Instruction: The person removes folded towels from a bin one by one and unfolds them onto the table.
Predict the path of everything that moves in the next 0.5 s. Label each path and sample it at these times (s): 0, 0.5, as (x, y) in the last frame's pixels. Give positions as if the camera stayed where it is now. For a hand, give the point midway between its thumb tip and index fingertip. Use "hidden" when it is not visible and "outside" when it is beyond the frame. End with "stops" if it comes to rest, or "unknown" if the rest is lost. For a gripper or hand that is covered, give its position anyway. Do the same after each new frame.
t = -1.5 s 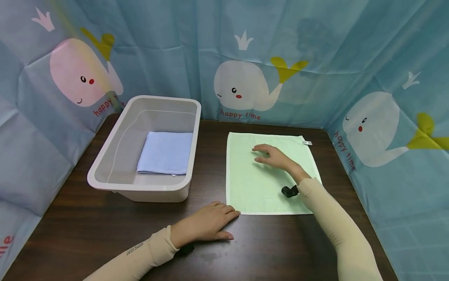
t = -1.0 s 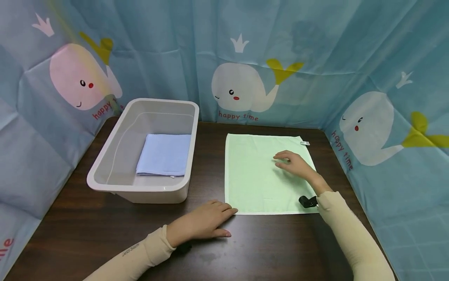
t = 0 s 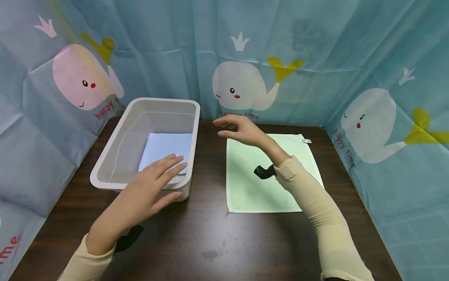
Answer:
left hand: (178, 182) (131, 167)
right hand: (212, 129) (158, 114)

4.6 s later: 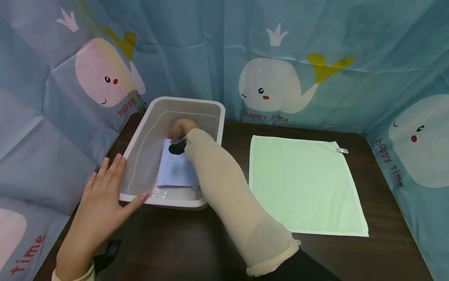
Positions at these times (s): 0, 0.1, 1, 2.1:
light blue towel: (182, 163) (181, 164) (179, 168) (174, 158)
right hand: (164, 142) (161, 143) (157, 148) (148, 134)

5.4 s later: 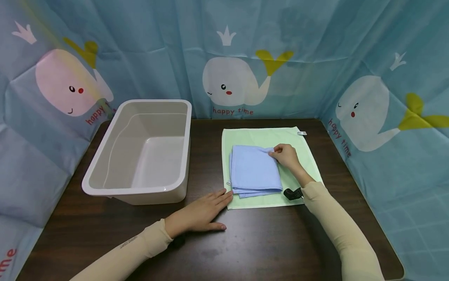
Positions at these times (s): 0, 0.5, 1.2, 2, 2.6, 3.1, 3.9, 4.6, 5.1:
light blue towel: (255, 169) (255, 169) (255, 169) (255, 169) (254, 170) (261, 170) (276, 170) stops
right hand: (268, 152) (254, 151) (229, 184) (231, 182) (245, 169) (285, 158) (324, 178) (312, 172) (302, 178)

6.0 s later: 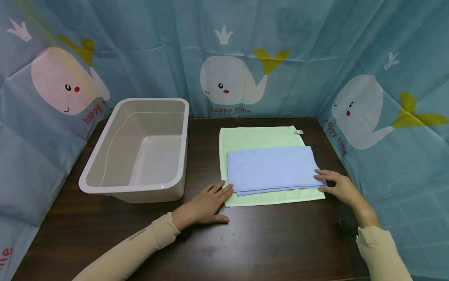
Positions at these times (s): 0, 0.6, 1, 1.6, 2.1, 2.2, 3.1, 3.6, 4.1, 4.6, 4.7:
right hand: (314, 184) (315, 179) (315, 162) (303, 134) (297, 122) (296, 121) (291, 130) (262, 138) (247, 176) stops

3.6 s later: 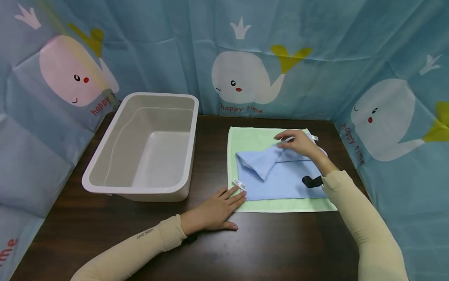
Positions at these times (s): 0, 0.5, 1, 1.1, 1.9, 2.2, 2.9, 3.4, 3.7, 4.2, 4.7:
right hand: (274, 141) (256, 181) (254, 180) (254, 179) (256, 161) (252, 135) (235, 125) (236, 129) (240, 128) (268, 127) (310, 127)

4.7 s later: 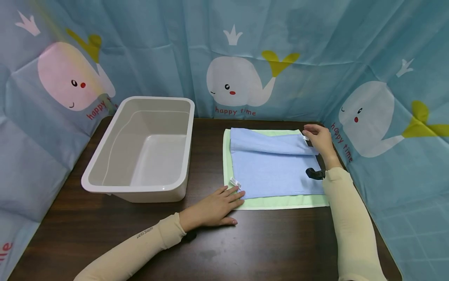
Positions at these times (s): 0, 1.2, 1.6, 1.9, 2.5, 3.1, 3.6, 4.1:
right hand: (301, 127) (303, 138) (301, 139) (301, 139) (302, 141) (306, 130) stops

